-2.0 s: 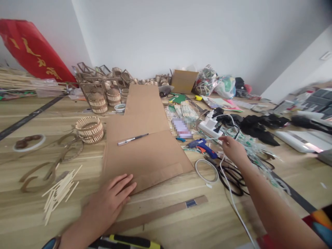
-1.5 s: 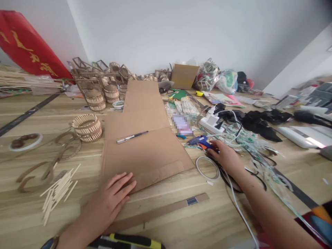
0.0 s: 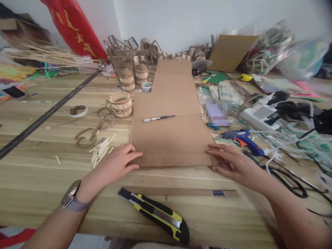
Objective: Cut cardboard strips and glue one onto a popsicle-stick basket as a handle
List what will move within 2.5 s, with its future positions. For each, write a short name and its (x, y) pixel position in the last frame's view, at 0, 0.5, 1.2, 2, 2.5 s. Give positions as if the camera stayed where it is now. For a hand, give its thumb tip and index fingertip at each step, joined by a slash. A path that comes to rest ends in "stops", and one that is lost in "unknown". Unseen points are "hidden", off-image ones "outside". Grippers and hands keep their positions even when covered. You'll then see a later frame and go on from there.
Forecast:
plain cardboard strip: (174, 159) (180, 156) stops
left hand: (138, 162)/(142, 155) (158, 158)/(160, 152) (151, 160)/(158, 153) (150, 162)/(159, 154) (138, 163)/(151, 153)
right hand: (213, 165)/(206, 154) (220, 160)/(214, 150) (222, 156)/(211, 147) (222, 156)/(212, 147) (223, 157)/(213, 145)

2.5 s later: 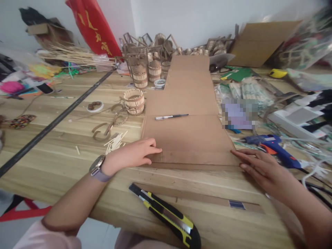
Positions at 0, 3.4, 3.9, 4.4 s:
black and clear pen: (172, 116) (315, 156) (296, 183) (262, 181)
plain cardboard strip: (191, 157) (189, 159) (185, 162) (185, 163)
left hand: (148, 161)/(161, 152) (189, 154)/(225, 163) (217, 164)/(225, 162) (219, 162)/(225, 165)
right hand: (242, 164)/(232, 150) (282, 143)/(285, 144) (247, 166)/(251, 173) (227, 169)/(229, 174)

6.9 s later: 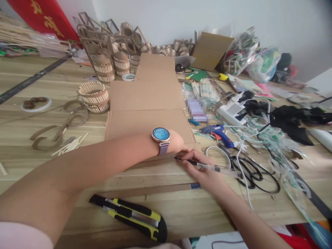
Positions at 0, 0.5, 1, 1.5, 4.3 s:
black and clear pen: (205, 165) (230, 161) (212, 167) (213, 165) (206, 169)
plain cardboard strip: hidden hidden (162, 157) (157, 151) hidden
right hand: (183, 160)/(183, 163) (207, 155)/(207, 158) (200, 153)/(194, 150) (199, 151)/(193, 145) (193, 156)/(189, 149)

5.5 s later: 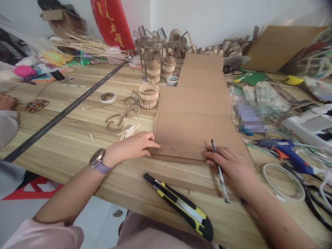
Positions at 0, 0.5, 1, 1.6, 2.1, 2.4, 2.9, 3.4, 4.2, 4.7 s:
black and clear pen: (219, 170) (219, 170) (218, 170) (218, 170) (218, 170) (222, 170) (194, 157) (175, 158) (174, 158) (193, 158)
left hand: (148, 152)/(159, 148) (147, 152)/(159, 149) (148, 153)/(158, 149) (147, 153)/(158, 151) (153, 148)/(173, 151) (153, 150)/(174, 152) (153, 151)/(172, 153) (153, 149)/(164, 154) (152, 150)/(165, 154) (153, 150)/(171, 154)
right hand: (208, 160)/(203, 156) (207, 160)/(202, 156) (207, 160)/(202, 156) (207, 160)/(201, 157) (207, 160)/(202, 156) (207, 157)/(199, 149) (173, 157)/(172, 158) (158, 157)/(156, 157) (158, 157)/(157, 158) (173, 157)/(173, 159)

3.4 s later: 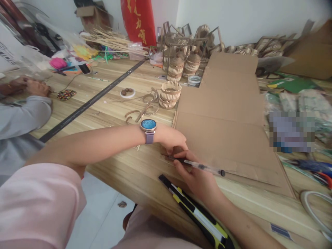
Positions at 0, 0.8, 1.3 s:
black and clear pen: (196, 165) (195, 165) (218, 169)
left hand: (170, 151)/(181, 158) (169, 152)/(181, 158) (169, 152)/(189, 159)
right hand: (177, 160)/(174, 160) (177, 160)/(176, 162) (194, 164)/(192, 166)

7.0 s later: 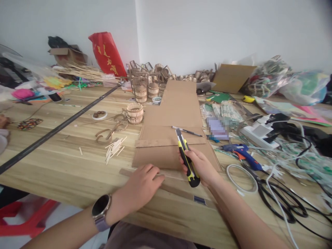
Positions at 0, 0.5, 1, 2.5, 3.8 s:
yellow and black utility knife: (187, 159) (211, 143) (222, 160) (200, 173) (177, 171)
plain cardboard strip: (170, 142) (170, 142) (170, 142) (172, 148) (175, 149)
cardboard strip with blue patch: (169, 187) (156, 182) stops
left hand: (156, 181)/(159, 180) (198, 210)/(214, 193) unknown
right hand: (181, 151)/(180, 153) (204, 137)/(205, 138) (208, 153)/(214, 156) (191, 169)/(191, 172) (175, 174)/(180, 177)

